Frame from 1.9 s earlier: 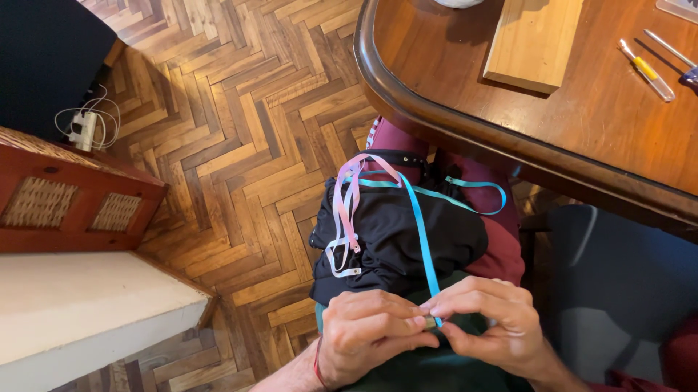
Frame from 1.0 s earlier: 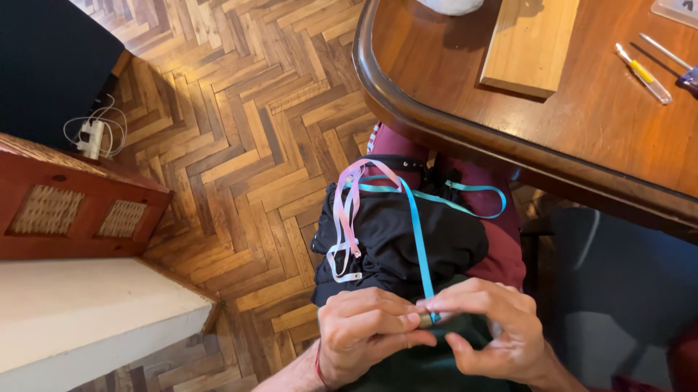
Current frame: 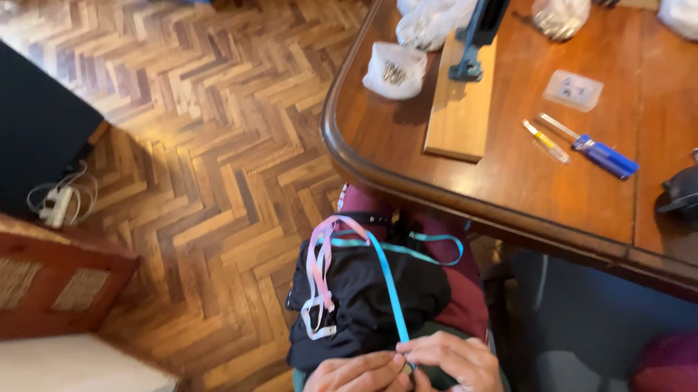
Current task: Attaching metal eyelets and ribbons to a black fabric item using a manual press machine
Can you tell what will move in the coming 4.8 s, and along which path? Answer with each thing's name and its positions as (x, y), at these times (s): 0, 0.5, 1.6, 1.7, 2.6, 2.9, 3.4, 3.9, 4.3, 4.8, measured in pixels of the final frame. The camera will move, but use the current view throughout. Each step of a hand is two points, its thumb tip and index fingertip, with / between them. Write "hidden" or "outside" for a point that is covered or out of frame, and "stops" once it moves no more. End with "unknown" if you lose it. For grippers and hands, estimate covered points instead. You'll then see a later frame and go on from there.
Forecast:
small cylindrical metal die: (406, 368) (401, 377) (396, 348) (397, 350) (401, 349) (401, 351) (398, 354) (394, 346) stops
left hand: (400, 376)/(408, 370) (399, 387)/(397, 387) (398, 367)/(387, 349) (398, 369)/(386, 352) (396, 360)/(386, 344) (394, 356)/(387, 348) (392, 362)/(384, 351) (401, 358)/(395, 323) (394, 344)/(388, 326) (401, 358)/(384, 338)
right hand: (438, 382)/(405, 361) (407, 367)/(395, 370) (401, 361)/(427, 341) (403, 360)/(430, 351) (403, 363)/(439, 365) (400, 365)/(440, 355) (397, 367)/(436, 371) (407, 350)/(406, 334) (408, 344)/(397, 330) (400, 348)/(400, 332)

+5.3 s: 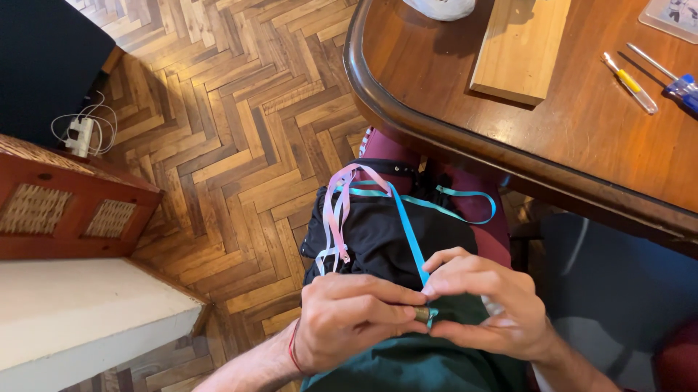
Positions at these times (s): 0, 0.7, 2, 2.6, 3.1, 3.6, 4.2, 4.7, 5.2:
blue and pink gradient ribbon: (407, 225) (394, 227) (379, 233) (394, 223) (391, 225) (401, 217) (411, 217) (416, 207) (413, 214)
small cylindrical metal die: (421, 314) (414, 313) (409, 304) (405, 296) (400, 298) (403, 297) (406, 292) (397, 259) (401, 255)
blue-handled screwdriver: (679, 84) (679, 84) (679, 84) (679, 84) (679, 84) (679, 84) (679, 84) (676, 90) (511, 234)
left hand: (424, 328)/(410, 316) (415, 331)/(405, 309) (394, 305)/(399, 306) (395, 302)/(397, 292) (402, 311)/(394, 288) (407, 313)/(393, 289) (411, 310)/(402, 282) (392, 261)/(404, 249) (404, 262)/(400, 256)
right hand: (434, 334)/(438, 289) (434, 313)/(432, 310) (421, 307)/(418, 314) (415, 319)/(416, 318) (432, 258)/(430, 250) (413, 299)/(418, 282) (418, 289)/(429, 290) (675, 107)/outside (527, 245)/(528, 225)

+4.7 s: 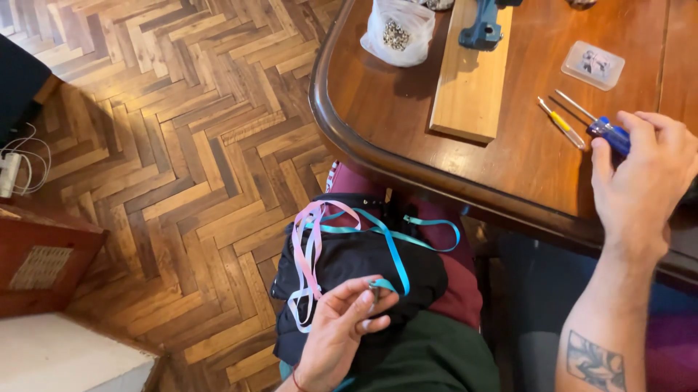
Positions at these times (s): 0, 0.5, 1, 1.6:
blue-handled screwdriver: (600, 127) (481, 265) (422, 302) (432, 306)
left hand: (370, 296)/(380, 282) (381, 296)/(377, 289) (379, 298)/(377, 291) (387, 310)/(379, 299)
right hand: (600, 140)/(618, 116) (496, 272)/(495, 253) (446, 303)/(436, 293) (459, 310)/(444, 299)

